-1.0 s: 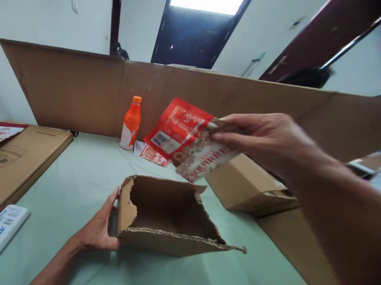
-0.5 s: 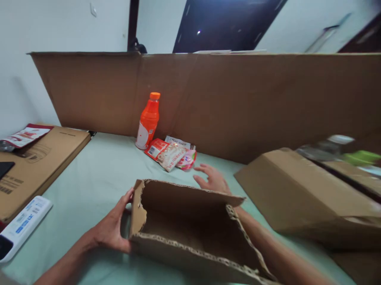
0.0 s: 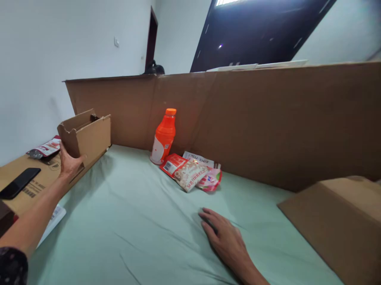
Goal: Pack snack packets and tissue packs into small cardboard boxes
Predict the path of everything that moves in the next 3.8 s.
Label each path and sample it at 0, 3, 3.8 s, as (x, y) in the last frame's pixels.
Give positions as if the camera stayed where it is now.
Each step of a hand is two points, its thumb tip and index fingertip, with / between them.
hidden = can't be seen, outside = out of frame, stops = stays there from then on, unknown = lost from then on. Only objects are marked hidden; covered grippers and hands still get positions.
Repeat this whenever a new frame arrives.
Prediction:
small cardboard box: (86, 140) (92, 127) (92, 127)
red snack packet with white picture: hidden (184, 258) (206, 220)
left hand: (84, 149)/(67, 136) (140, 258)/(130, 188) unknown
right hand: (203, 220)/(196, 215) (238, 182)/(239, 188) (229, 222)/(225, 235)

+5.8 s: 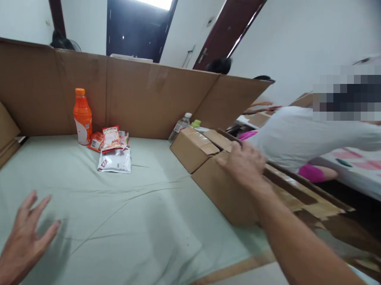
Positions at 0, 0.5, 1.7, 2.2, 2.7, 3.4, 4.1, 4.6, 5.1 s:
small cardboard box with torn flaps: (229, 188) (167, 206) (101, 222) (64, 225) (44, 174) (30, 138) stops
taped cardboard box: (192, 148) (192, 148) (192, 148) (192, 148) (192, 148) (192, 148) (192, 150) (181, 219) (191, 245)
bunch of Super Meal and snack packets: hidden (158, 188) hidden (121, 161) (117, 173) (109, 168) (114, 166) stops
white foil packets: hidden hidden hidden hidden hidden hidden hidden (179, 204) (116, 164)
red snack packet: hidden hidden hidden hidden hidden hidden hidden (186, 222) (181, 254)
right hand: (217, 156)/(222, 158) (170, 211)/(171, 217) unknown

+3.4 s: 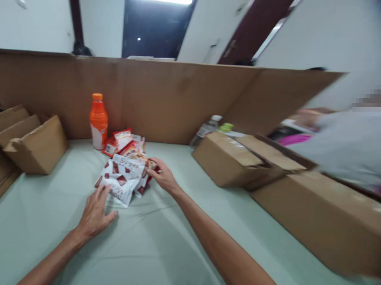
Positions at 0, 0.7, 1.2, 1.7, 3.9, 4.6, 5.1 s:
taped cardboard box: (225, 160) (226, 159) (230, 264) outside outside (36, 185) (36, 185)
long taped cardboard box: (324, 222) (324, 222) (324, 222) (324, 222) (324, 222) (324, 222) (301, 239)
bunch of Super Meal and snack packets: (125, 176) (132, 176) (132, 176) (132, 176) (132, 176) (132, 176) (116, 191)
white foil packets: hidden hidden (214, 229) (134, 174) stops
red snack packet: hidden hidden (230, 261) outside (95, 169) stops
left hand: (111, 211)/(110, 187) (112, 239)/(117, 219) (134, 284)/(120, 218) outside/(157, 202) outside (94, 205)/(75, 181) (114, 206)/(101, 187)
right hand: (145, 170)/(146, 161) (226, 152)/(241, 155) outside outside (162, 173)/(162, 170) (213, 189)/(207, 185) unknown

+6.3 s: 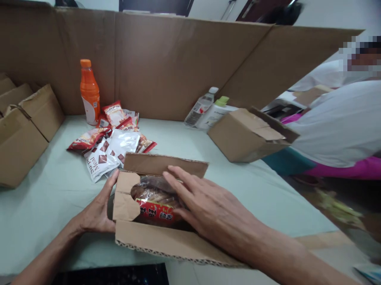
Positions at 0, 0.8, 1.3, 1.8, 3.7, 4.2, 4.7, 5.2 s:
long taped cardboard box: (164, 210) (169, 217) (137, 199) (36, 110) (60, 115) stops
cardboard box with notched flaps: (250, 136) (250, 136) (250, 136) (250, 136) hidden (230, 212) (219, 242) (151, 239)
clear snack bag with colourful print: (158, 203) hidden hidden (135, 122) (139, 121) stops
purple tissue pack: hidden hidden hidden hidden hidden (209, 193) (192, 227) (140, 227)
purple tissue pack: hidden hidden hidden hidden hidden (218, 208) (186, 219) (158, 229)
left hand: (129, 231)/(115, 168) (127, 233)/(122, 172) (91, 258)/(86, 185) (55, 139)/outside (109, 171)/(98, 147) (176, 209)/(166, 155) (157, 245)/(165, 177) (116, 250)/(111, 182)

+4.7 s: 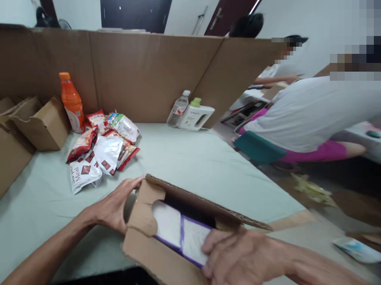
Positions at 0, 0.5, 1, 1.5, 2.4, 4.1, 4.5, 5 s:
cardboard box with notched flaps: (185, 234) (127, 240) (94, 225) (99, 223) (100, 223) (93, 229) (88, 221) (90, 231)
purple tissue pack: (167, 224) (120, 230) (110, 171) (105, 139) (83, 143) stops
purple tissue pack: (174, 219) (148, 232) (148, 232) (148, 232) hidden (104, 122) stops
left hand: (138, 245)/(145, 178) (98, 256)/(93, 188) (93, 266)/(85, 197) (56, 274)/(64, 199) (74, 255)/(62, 200) (54, 263)/(48, 210) (41, 275)/(53, 227) (20, 262)/(40, 244)

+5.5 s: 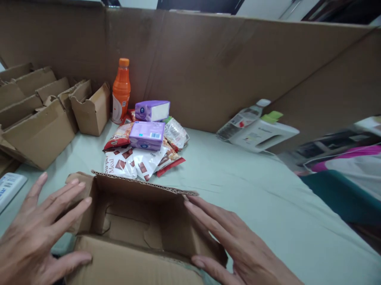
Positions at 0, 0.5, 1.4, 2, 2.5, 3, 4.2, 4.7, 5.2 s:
cardboard box with notched flaps: (140, 226) (139, 219) (142, 218) (136, 228) (136, 235) (140, 230) (145, 223) (136, 230) (136, 233)
purple tissue pack: (148, 135) (148, 135) (145, 137) (140, 168) (129, 227) (113, 213) (114, 208) (112, 208) (111, 209)
purple tissue pack: (152, 111) (152, 111) (152, 111) (152, 111) (152, 111) (152, 111) (217, 136) (186, 187) (163, 225)
left hand: (82, 237)/(94, 204) (96, 232)/(107, 187) (100, 237)/(112, 188) (107, 243)/(104, 171) (107, 249)/(110, 182) (103, 233)/(106, 205) (105, 227)/(104, 202) (107, 226)/(100, 203) (105, 225)/(100, 205)
right hand: (191, 246)/(182, 202) (181, 214)/(170, 183) (153, 152)/(152, 125) unknown

